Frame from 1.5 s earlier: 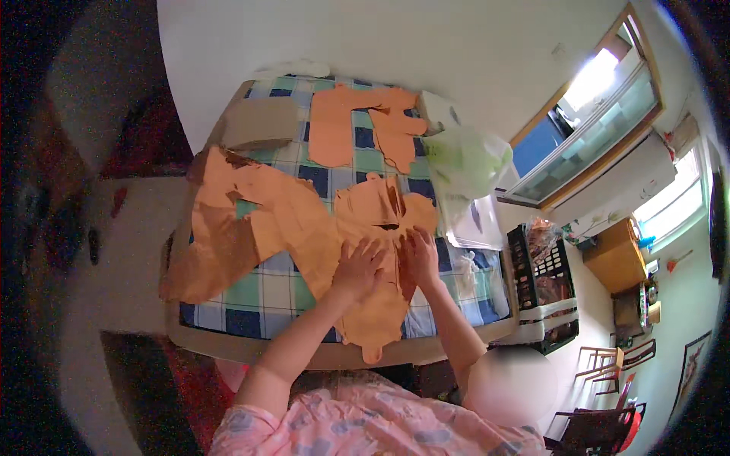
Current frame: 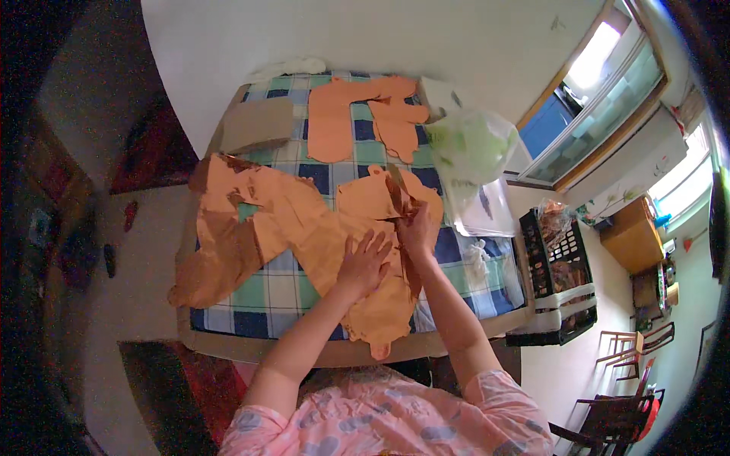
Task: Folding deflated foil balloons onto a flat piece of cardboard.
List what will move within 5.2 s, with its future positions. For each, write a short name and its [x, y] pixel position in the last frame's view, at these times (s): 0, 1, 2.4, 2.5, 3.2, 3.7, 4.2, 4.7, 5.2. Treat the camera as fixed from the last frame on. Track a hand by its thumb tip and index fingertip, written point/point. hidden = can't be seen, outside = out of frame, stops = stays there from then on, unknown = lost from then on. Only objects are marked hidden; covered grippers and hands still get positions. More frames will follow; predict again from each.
left hand: [386, 263]/[387, 241] [386, 263]/[386, 242] [386, 265]/[387, 242] [386, 265]/[387, 242] [381, 223]/[385, 199] [369, 209]/[371, 194] [383, 211]/[387, 200] [381, 202]/[379, 185] [376, 224]/[373, 204]
right hand: [401, 219]/[414, 205] [391, 231]/[391, 210] [394, 226]/[397, 215] [395, 226]/[398, 215] [392, 230]/[402, 211] [393, 233]/[396, 213] [390, 236]/[393, 212] [390, 234]/[391, 214] [395, 226]/[400, 208]

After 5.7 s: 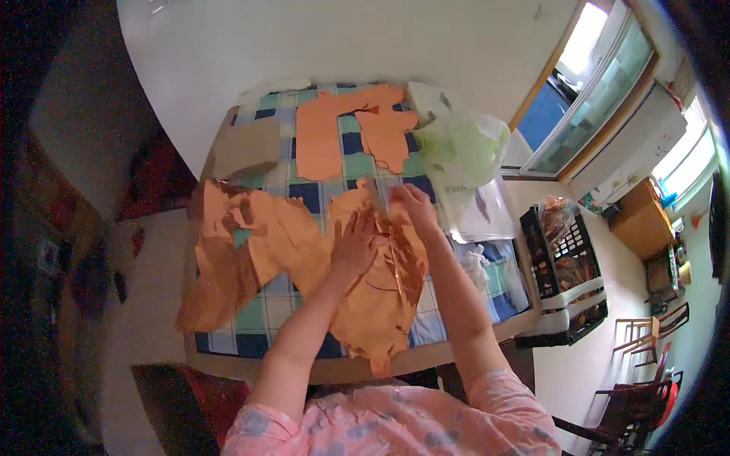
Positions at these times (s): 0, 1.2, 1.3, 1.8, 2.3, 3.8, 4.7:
left hand: [376, 240]/[371, 219] [373, 226]/[374, 209] [377, 230]/[378, 211] [365, 231]/[371, 220] [380, 225]/[384, 209] [378, 242]/[374, 220] [383, 237]/[376, 217]
right hand: [402, 199]/[401, 197] [385, 245]/[386, 223] [388, 246]/[393, 222] [388, 245]/[390, 221] [386, 247]/[388, 223] [426, 247]/[436, 237] [391, 263]/[392, 239]

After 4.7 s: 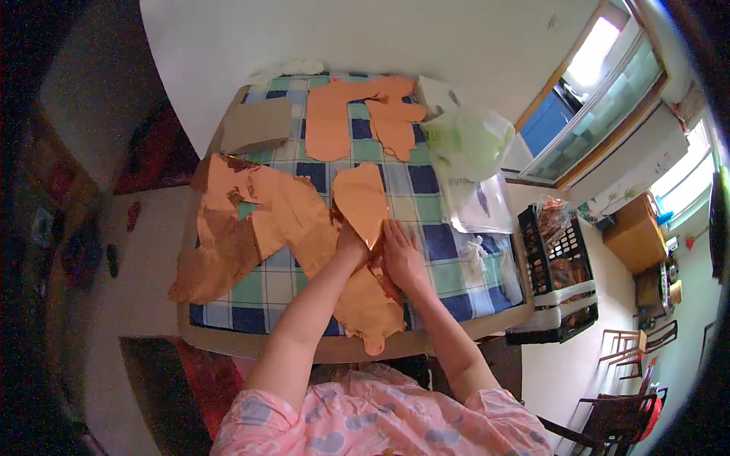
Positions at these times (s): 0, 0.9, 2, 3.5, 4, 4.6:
left hand: [380, 222]/[374, 201] [371, 230]/[375, 213] stops
right hand: [388, 248]/[390, 223] [378, 251]/[378, 229] [405, 312]/[390, 298] [411, 326]/[402, 312] [410, 332]/[398, 317] [388, 251]/[381, 230]

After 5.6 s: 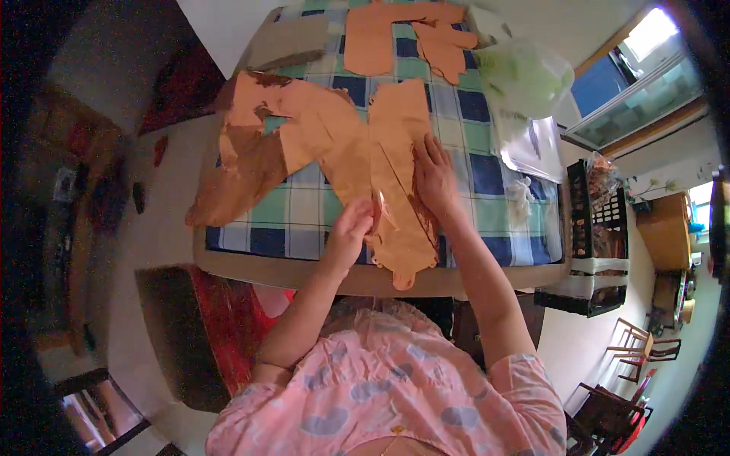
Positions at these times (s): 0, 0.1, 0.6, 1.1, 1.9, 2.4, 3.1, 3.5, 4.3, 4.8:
left hand: [368, 216]/[368, 199] [363, 214]/[366, 199] [337, 169]/[338, 159] [398, 172]/[399, 160] [404, 170]/[399, 144] [392, 165]/[384, 142] [383, 227]/[386, 198] [373, 262]/[375, 232] [369, 176]/[369, 151] [376, 226]/[377, 192]
right hand: [420, 160]/[419, 140] [418, 159]/[418, 140] [417, 163]/[417, 144] [419, 163]/[417, 142] [423, 157]/[428, 132] [410, 150]/[413, 129] stops

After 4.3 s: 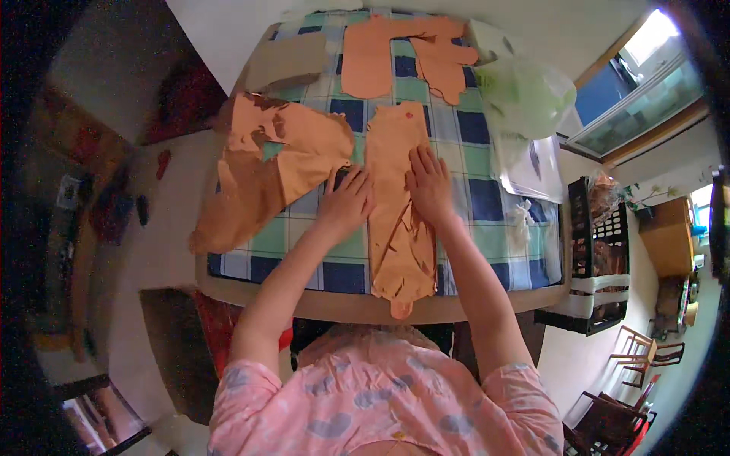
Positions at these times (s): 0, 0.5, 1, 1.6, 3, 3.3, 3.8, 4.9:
deflated rose-gold foil letter balloon: [399, 207] [395, 206] [394, 216] [403, 174] stops
flat cardboard sheet: [286, 60] [286, 60] [286, 60] [286, 60] [280, 58] [288, 58] [375, 111] [401, 226]
left hand: [369, 201]/[369, 175] [376, 253]/[377, 220] [399, 195]/[399, 168] [385, 156]/[384, 132] [296, 80]/[286, 81] [295, 81]/[289, 83] [336, 149]/[351, 123] [390, 247]/[391, 223]

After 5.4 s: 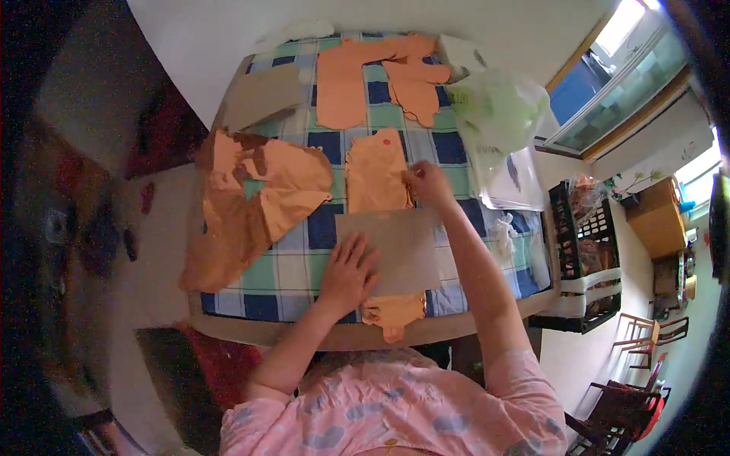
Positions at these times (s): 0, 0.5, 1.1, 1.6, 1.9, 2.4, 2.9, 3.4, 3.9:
deflated rose-gold foil letter balloon: [379, 199] [380, 203] [381, 301] [384, 294] [378, 298] [385, 292] [387, 283] [403, 291] [402, 226]
flat cardboard sheet: [387, 253] [387, 253] [348, 232] [348, 232] [349, 254] [349, 254] [349, 254] [427, 249] [427, 201]
left hand: [375, 275]/[375, 250] [376, 274]/[375, 249] [375, 274]/[370, 240] [371, 274]/[370, 246] [342, 249]/[346, 227] [381, 243]/[374, 215] [382, 244]/[374, 215] [381, 243]/[373, 214] [385, 189]/[373, 163]
right hand: [405, 178]/[415, 174] [401, 169]/[410, 166] [434, 245]/[431, 237] [384, 241]/[376, 218] [383, 240]/[377, 219] [400, 233]/[393, 216] [433, 305]/[424, 294] [432, 255]/[443, 253] [438, 202]/[447, 203]

